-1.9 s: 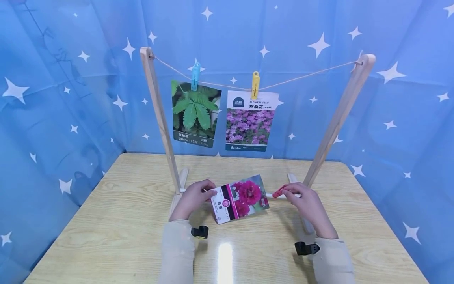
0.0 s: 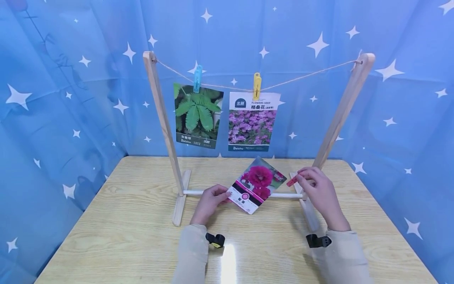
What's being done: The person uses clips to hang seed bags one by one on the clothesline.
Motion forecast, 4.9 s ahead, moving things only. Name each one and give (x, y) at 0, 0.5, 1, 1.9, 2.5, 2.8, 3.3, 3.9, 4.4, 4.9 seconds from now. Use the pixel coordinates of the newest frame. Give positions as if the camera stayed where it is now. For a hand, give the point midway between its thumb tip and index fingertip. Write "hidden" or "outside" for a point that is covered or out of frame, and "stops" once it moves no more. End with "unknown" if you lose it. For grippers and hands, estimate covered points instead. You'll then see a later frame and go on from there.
seed bag with magenta flowers: (256, 185) (269, 186) (270, 182) (273, 178) (280, 172) (284, 170) (289, 164) (288, 158) (289, 148) (291, 138)
red clothespin: (294, 181) (300, 169) (306, 157) (312, 141) (316, 134) (319, 131) (322, 123) (322, 105) (326, 86) (324, 77)
left hand: (236, 193) (248, 196) (249, 193) (252, 188) (259, 186) (261, 184) (263, 179) (265, 177) (269, 172) (272, 162)
right hand: (303, 177) (311, 168) (316, 160) (323, 141) (324, 135) (327, 133) (330, 124) (334, 110) (337, 91) (334, 79)

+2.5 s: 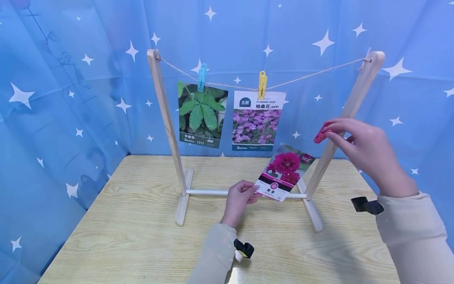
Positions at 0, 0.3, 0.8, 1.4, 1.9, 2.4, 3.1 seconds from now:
seed bag with magenta flowers: (284, 172) (288, 170) (294, 164) (292, 158) (294, 148) (296, 138) (303, 130)
red clothespin: (322, 134) (325, 130) (328, 123) (330, 104) (334, 85) (332, 76) (334, 62)
left hand: (263, 186) (265, 184) (267, 179) (269, 177) (274, 172) (276, 162) (282, 155)
right hand: (330, 135) (333, 133) (337, 124) (341, 110) (345, 90) (343, 78) (349, 52)

